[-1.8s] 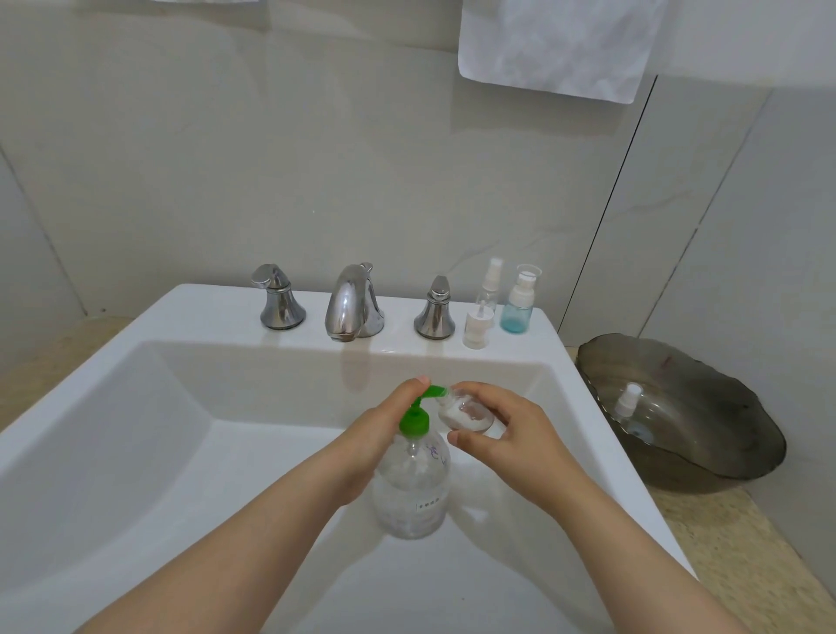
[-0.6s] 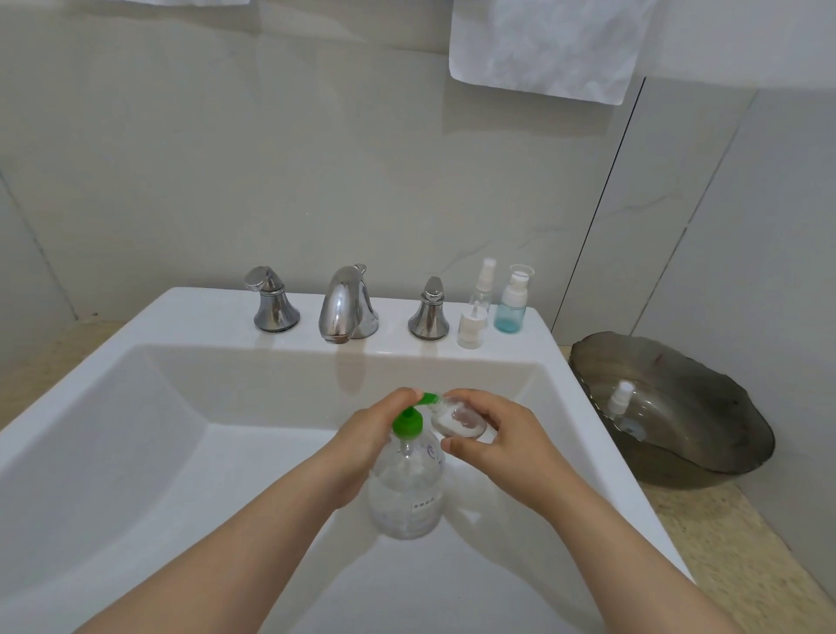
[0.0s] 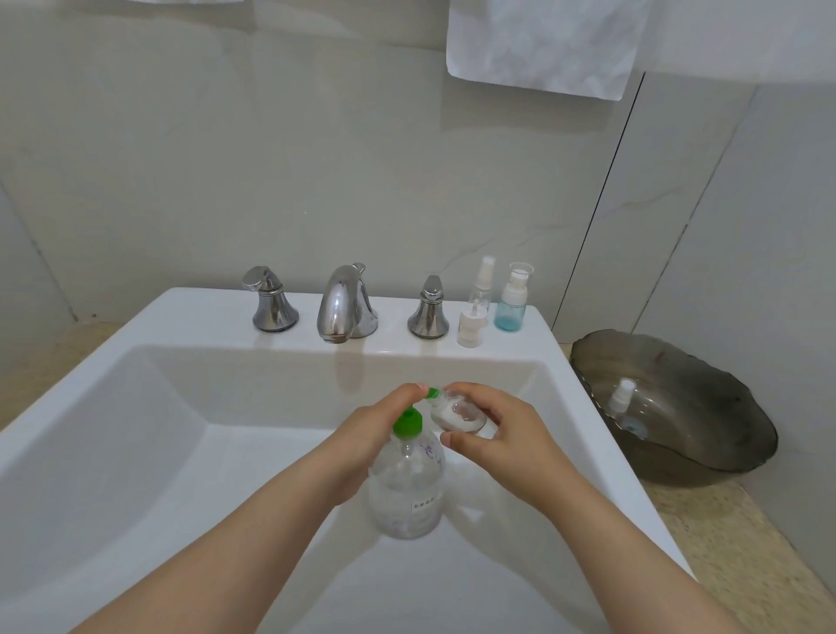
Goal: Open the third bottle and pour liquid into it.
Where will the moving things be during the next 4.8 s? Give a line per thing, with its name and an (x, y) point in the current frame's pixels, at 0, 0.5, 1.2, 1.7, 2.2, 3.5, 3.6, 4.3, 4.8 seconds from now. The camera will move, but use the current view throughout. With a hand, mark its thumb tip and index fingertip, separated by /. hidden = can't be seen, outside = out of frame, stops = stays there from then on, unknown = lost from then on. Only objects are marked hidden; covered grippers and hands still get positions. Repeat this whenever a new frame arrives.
left hand: (432, 387)/(432, 404) (424, 402)/(437, 409) (433, 380)/(432, 405) (432, 395)/(431, 411) (428, 398)/(433, 416) (430, 400)/(432, 417) (429, 399)/(432, 417) (431, 384)/(431, 409) (431, 395)/(429, 420)

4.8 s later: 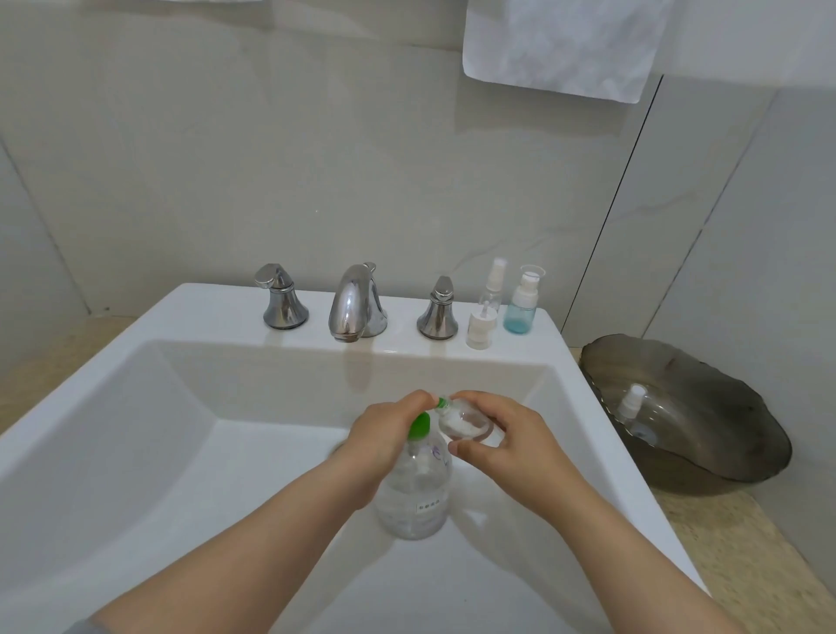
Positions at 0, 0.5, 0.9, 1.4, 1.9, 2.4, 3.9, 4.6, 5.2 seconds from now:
left hand: (440, 396)/(436, 421) (440, 386)/(436, 415) (428, 404)/(437, 392) (430, 415)/(430, 397) (433, 422)/(418, 422) (442, 413)/(438, 397) (436, 410)/(434, 394) (443, 408)/(423, 413) (441, 407)/(433, 400)

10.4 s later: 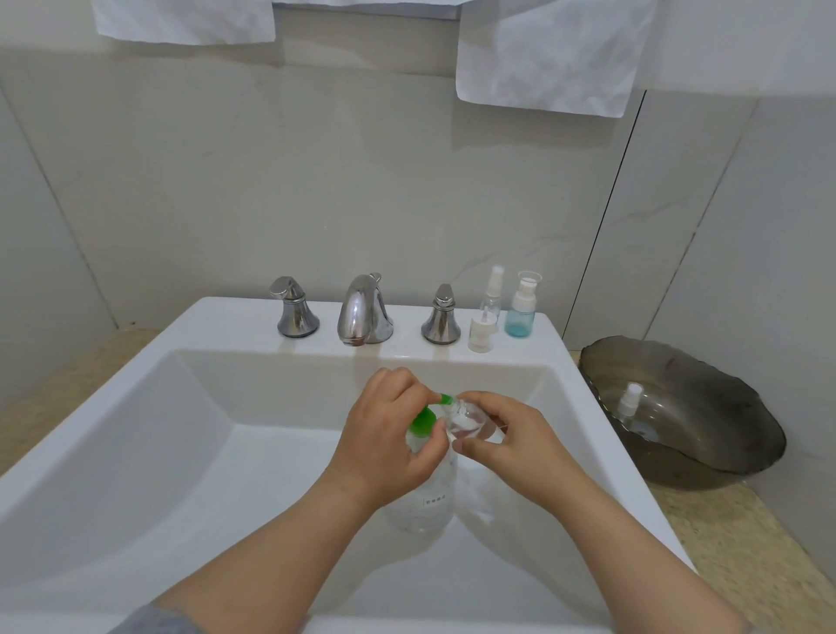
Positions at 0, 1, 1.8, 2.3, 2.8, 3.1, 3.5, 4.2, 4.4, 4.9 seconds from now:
left hand: (438, 414)/(432, 407) (434, 405)/(425, 413) (432, 392)/(423, 406) (434, 403)/(425, 412) (436, 409)/(436, 397) (439, 406)/(439, 399) (436, 407)/(430, 414) (434, 407)/(438, 402) (438, 403)/(434, 405) (440, 412)/(430, 417)

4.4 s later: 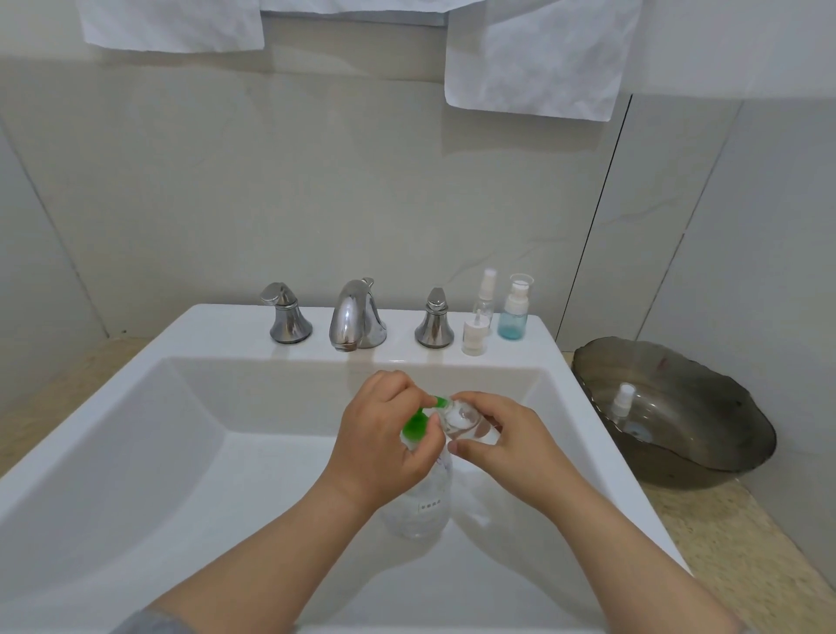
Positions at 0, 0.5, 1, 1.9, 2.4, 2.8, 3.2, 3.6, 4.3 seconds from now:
right hand: (450, 446)/(446, 404) (446, 450)/(444, 412) (450, 443)/(448, 400) (450, 445)/(447, 405) (448, 442)/(447, 401) (446, 447)/(444, 415) (444, 451)/(442, 421) (448, 441)/(444, 405) (441, 449)/(441, 416)

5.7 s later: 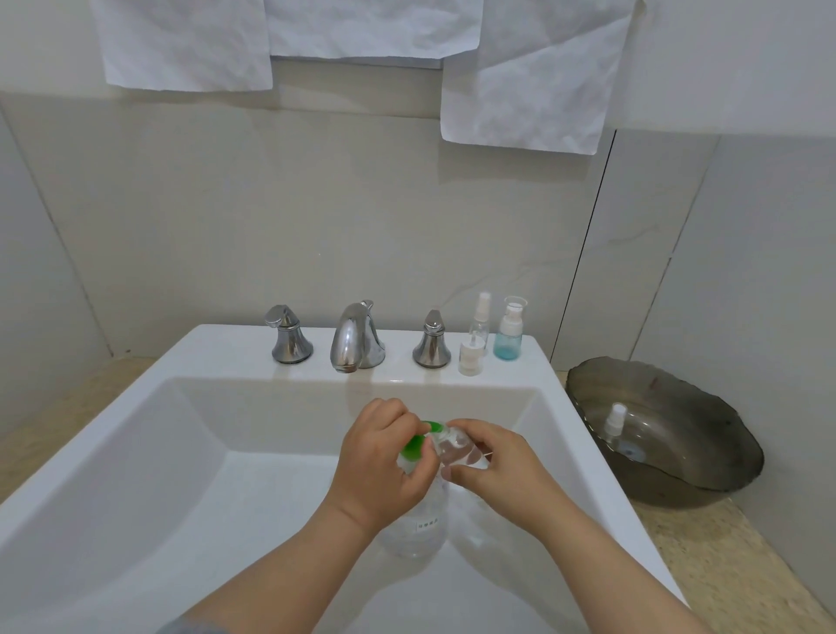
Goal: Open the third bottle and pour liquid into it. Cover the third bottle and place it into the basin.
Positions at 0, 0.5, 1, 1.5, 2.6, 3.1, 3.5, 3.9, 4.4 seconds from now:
small clear bottle: (456, 447) (463, 440) (462, 445) (462, 447) (463, 447) (482, 426) (530, 388) (549, 383) (547, 385)
left hand: (424, 433)/(418, 441) (423, 432)/(429, 421) (426, 429)/(419, 435) (424, 433)/(419, 436) (428, 430)/(420, 439) (418, 422)/(423, 414) (445, 390)/(443, 365) (478, 358)/(457, 365) (483, 363)/(469, 354)
right hand: (441, 471)/(437, 436) (446, 461)/(442, 425) (445, 468)/(439, 434) (442, 469)/(438, 434) (445, 468)/(439, 436) (463, 444)/(465, 409) (508, 391)/(524, 367) (527, 386)/(545, 360) (524, 385)/(543, 358)

